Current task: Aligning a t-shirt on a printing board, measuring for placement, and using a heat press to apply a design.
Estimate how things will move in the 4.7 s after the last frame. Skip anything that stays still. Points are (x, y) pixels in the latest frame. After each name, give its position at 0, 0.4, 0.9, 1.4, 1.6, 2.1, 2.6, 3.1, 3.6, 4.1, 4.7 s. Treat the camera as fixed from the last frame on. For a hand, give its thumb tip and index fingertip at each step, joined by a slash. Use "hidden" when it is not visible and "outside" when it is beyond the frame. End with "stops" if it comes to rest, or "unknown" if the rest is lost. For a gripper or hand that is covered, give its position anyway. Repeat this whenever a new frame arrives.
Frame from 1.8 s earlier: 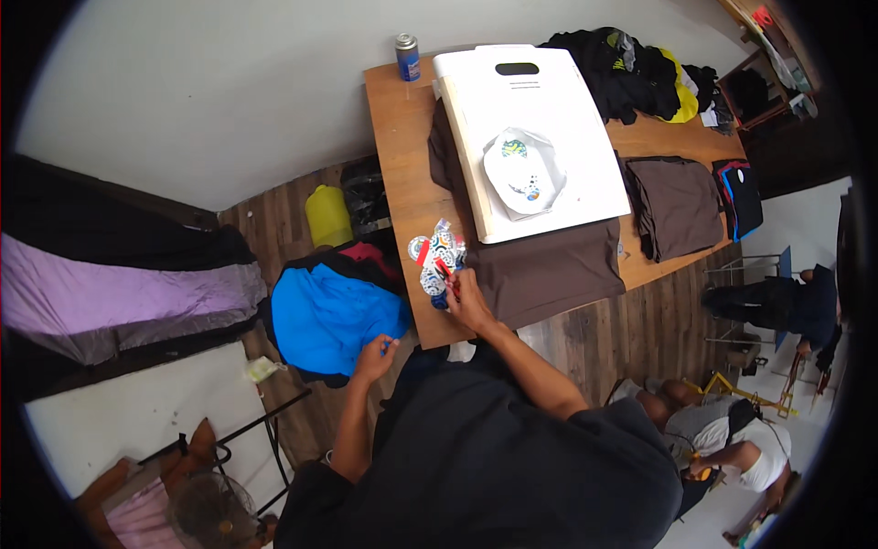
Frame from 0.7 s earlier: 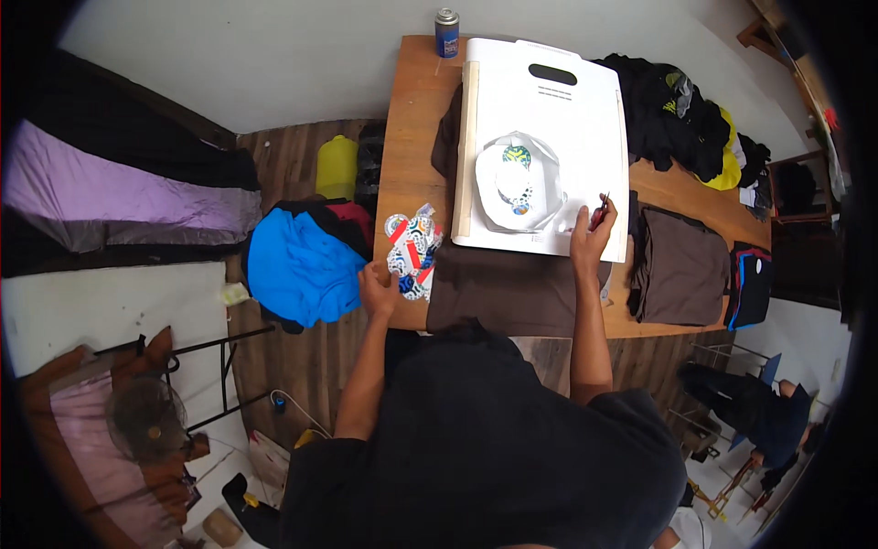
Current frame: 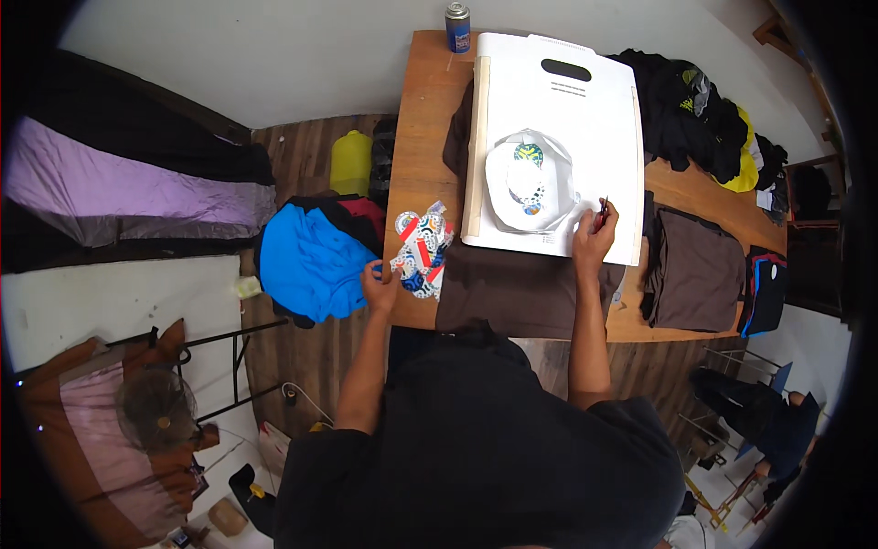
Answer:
red-handled thread snips: (601, 215) (599, 213) (598, 211) (522, 254) (473, 253) (489, 250) (514, 243) (539, 218) stops
red and white flag patch: hidden hidden (389, 256) (430, 246) (442, 254) (457, 258) (480, 236) (511, 214) (516, 217) stops
left hand: (391, 264)/(374, 257) (386, 262)/(376, 257) (380, 258)/(382, 260) (407, 245)/(415, 243) (419, 253)/(423, 248) (408, 257)/(398, 253) (472, 225)/(478, 223) (508, 191)/(508, 194) (515, 192)/(516, 191) stops
right hand: (585, 208)/(597, 199) (584, 207)/(595, 197) (582, 207)/(593, 197) (498, 241)/(499, 233) (444, 247)/(444, 245) (463, 247)/(465, 250) (495, 235)/(488, 235) (540, 224)/(517, 229) (541, 216)/(519, 226) stops

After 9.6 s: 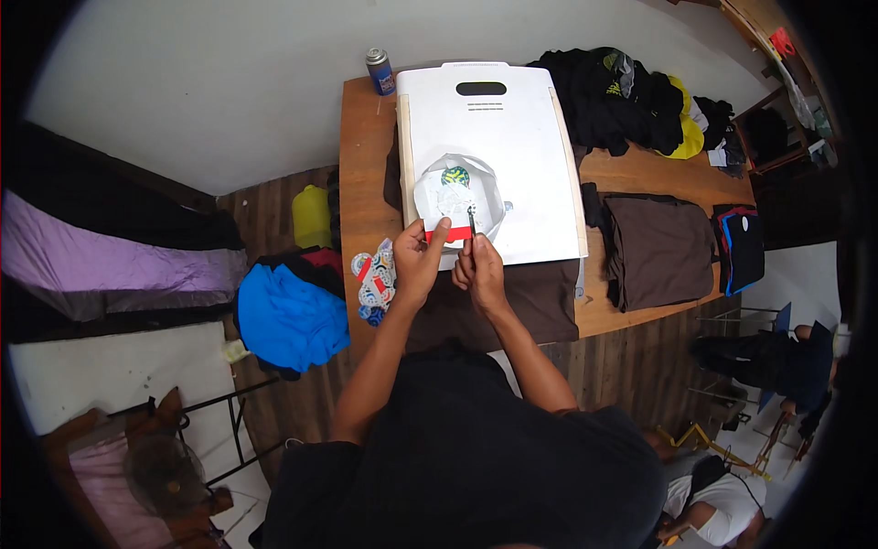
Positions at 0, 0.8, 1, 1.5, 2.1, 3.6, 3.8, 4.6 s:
red-handled thread snips: (473, 228) (479, 232) (473, 247) stops
right hand: (477, 230)/(462, 249) (459, 233)/(461, 232) (469, 243)/(456, 247) (469, 250)/(451, 265) stops

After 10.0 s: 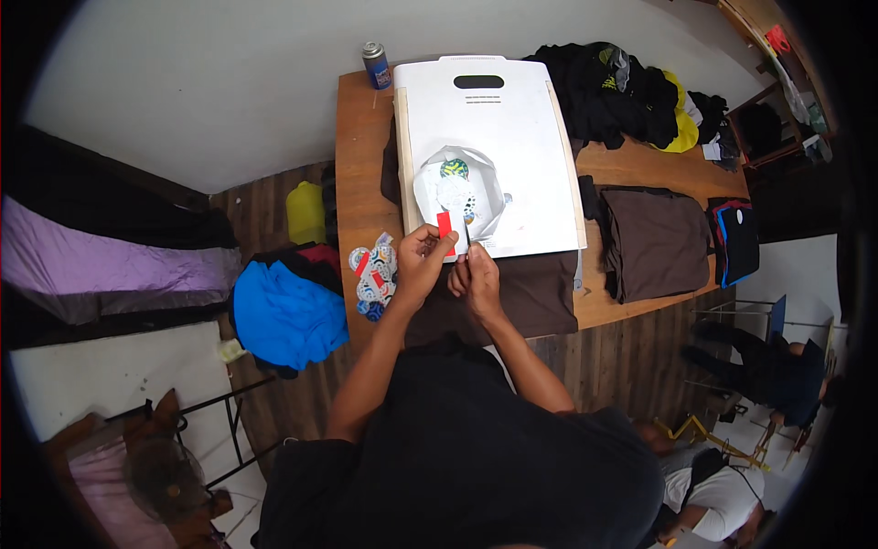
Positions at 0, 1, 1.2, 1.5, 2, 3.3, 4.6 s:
red-handled thread snips: (468, 240) (469, 238) (468, 239) (476, 235) (489, 229) (474, 229) (476, 226)
red and white flag patch: (451, 232) (451, 228) (452, 228) (449, 228) (462, 247) (450, 217) (453, 221)
left hand: (447, 231)/(445, 237) (447, 225)/(445, 230) (447, 223)/(445, 230) (446, 223)/(444, 231) (456, 245)/(455, 244) (448, 210)/(447, 206) (450, 216)/(449, 216)

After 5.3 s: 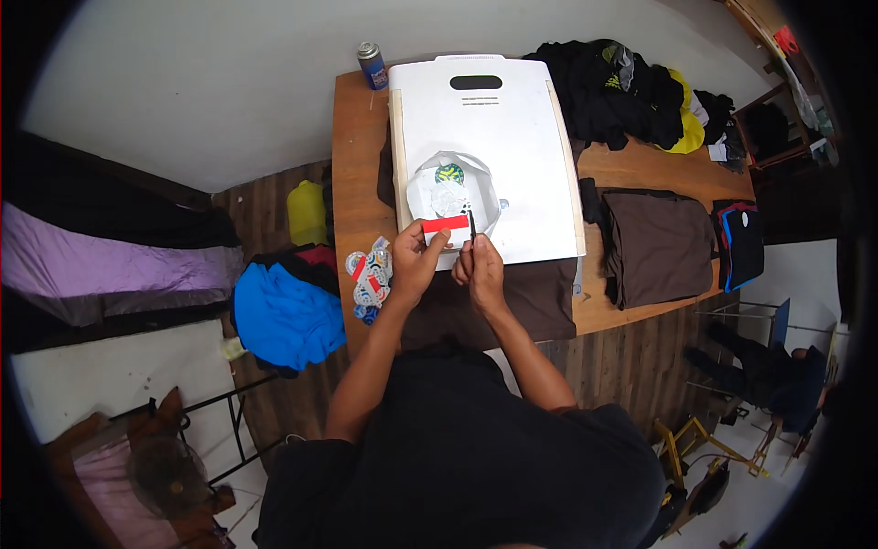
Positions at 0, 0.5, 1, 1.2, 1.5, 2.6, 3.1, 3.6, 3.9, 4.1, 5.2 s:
red-handled thread snips: (472, 229) (469, 235) (470, 236) (470, 234) (472, 233) (459, 250) (474, 261) (506, 248) (502, 246) (500, 250) (464, 243)
red and white flag patch: (446, 228) (445, 228) (443, 228) (440, 228) (442, 230) (421, 248) (428, 244) (437, 240) (431, 234) stops
right hand: (479, 231)/(459, 247) (474, 239)/(455, 253) (475, 241)/(456, 256) (474, 240)/(456, 255) (474, 238)/(456, 254) (461, 255)/(443, 271) (476, 261)/(454, 270) (507, 248)/(490, 261) (503, 247)/(488, 259) (499, 252)/(485, 262) (468, 247)/(450, 262)

